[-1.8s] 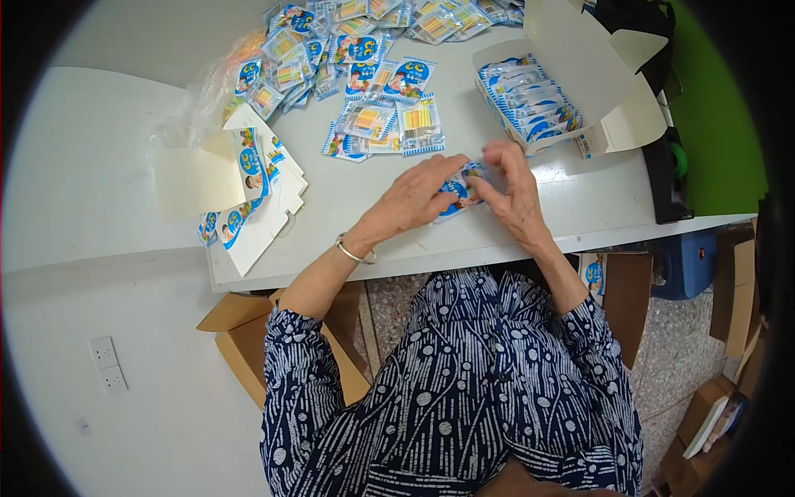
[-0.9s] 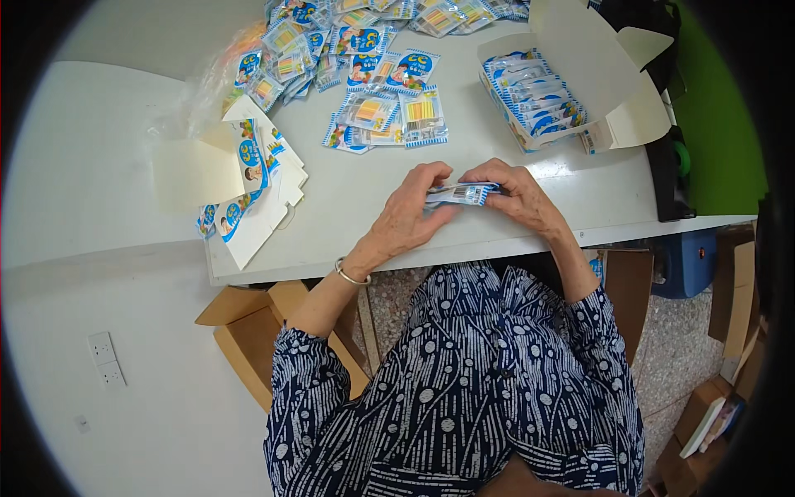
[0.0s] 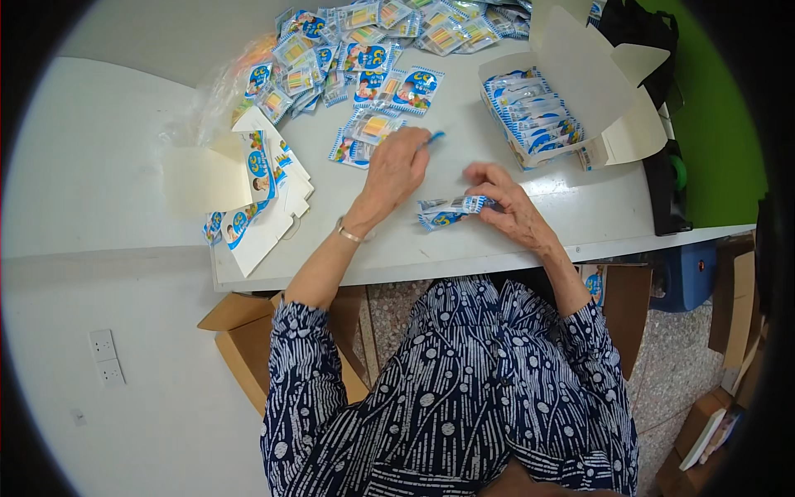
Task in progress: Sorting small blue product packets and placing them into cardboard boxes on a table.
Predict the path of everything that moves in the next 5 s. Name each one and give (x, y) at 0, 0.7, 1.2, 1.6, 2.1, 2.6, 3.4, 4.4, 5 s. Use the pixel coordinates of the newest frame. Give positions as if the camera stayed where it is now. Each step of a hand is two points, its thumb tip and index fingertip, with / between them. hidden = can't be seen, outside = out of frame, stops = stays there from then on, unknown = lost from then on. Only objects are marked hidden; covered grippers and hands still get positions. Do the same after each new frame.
packet with yellow striped window: (425, 140) (440, 193) hidden hidden hidden hidden hidden hidden hidden
packet with orange striped window: (373, 125) (385, 126) (450, 184) hidden hidden hidden hidden hidden hidden
blue cartoon packet: (352, 150) (352, 150) (352, 150) (352, 150) (362, 150) (413, 86) (419, 107) (432, 189) hidden
blue cartoon packet: (417, 89) (417, 89) (417, 89) (417, 89) (417, 89) (417, 89) (421, 77) (439, 173) (443, 174)
left hand: (429, 152)/(422, 140) (378, 146)/(382, 125) (440, 189)/(445, 170) (451, 221)/(452, 175) (367, 178)/(365, 139) (410, 84)/(400, 74) (427, 104)/(399, 83) (408, 167)/(413, 153) (430, 201)/(422, 170)
right hand: (479, 212)/(469, 196) (473, 206)/(474, 179) (473, 216)/(473, 187) (467, 220)/(468, 168) (469, 224)/(466, 186) (470, 224)/(465, 188) (463, 226)/(463, 190) (466, 230)/(464, 188) (467, 231)/(463, 187)

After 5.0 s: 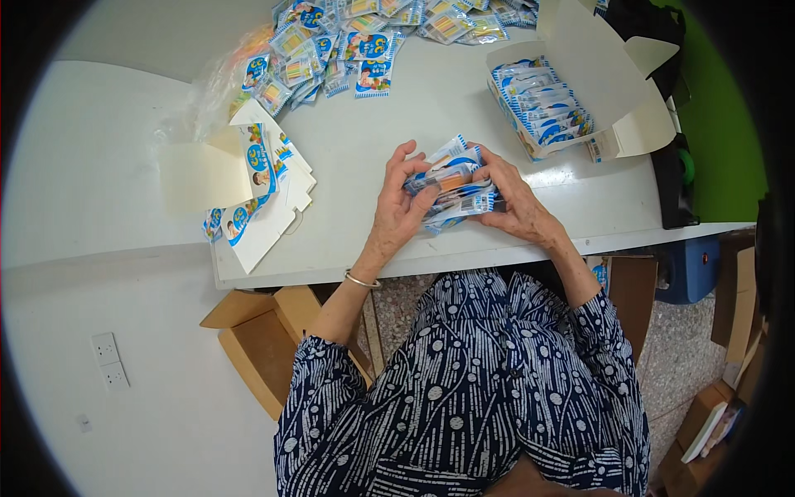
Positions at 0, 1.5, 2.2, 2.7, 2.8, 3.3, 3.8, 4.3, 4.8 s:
stack of blue packets: (453, 194) (463, 203) (462, 204) (452, 209) stops
blue cartoon packet: (373, 78) (373, 78) (451, 182) hidden hidden hidden hidden hidden hidden
blue cartoon packet: (368, 46) (368, 46) (368, 46) (375, 72) (377, 86) (397, 67) (293, 77) (301, 85) (436, 135)
packet with yellow striped window: hidden hidden hidden (390, 54) (390, 54) (393, 57) (404, 73) (416, 92) (430, 114)
left hand: (437, 192)/(428, 160) (424, 132)/(419, 126) (448, 175)/(453, 171) (376, 82)/(374, 65) (376, 88)/(367, 75) (409, 65)/(385, 56) (307, 71)/(294, 54) (309, 86)/(291, 54) (428, 141)/(413, 91)

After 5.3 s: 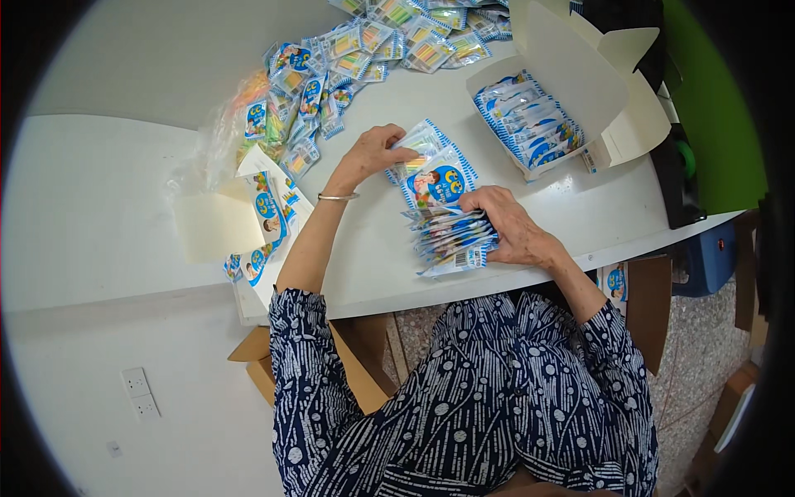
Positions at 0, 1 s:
packet with yellow striped window: (419, 150) (434, 175)
left hand: (415, 156)/(403, 139) (436, 208)/(438, 170)

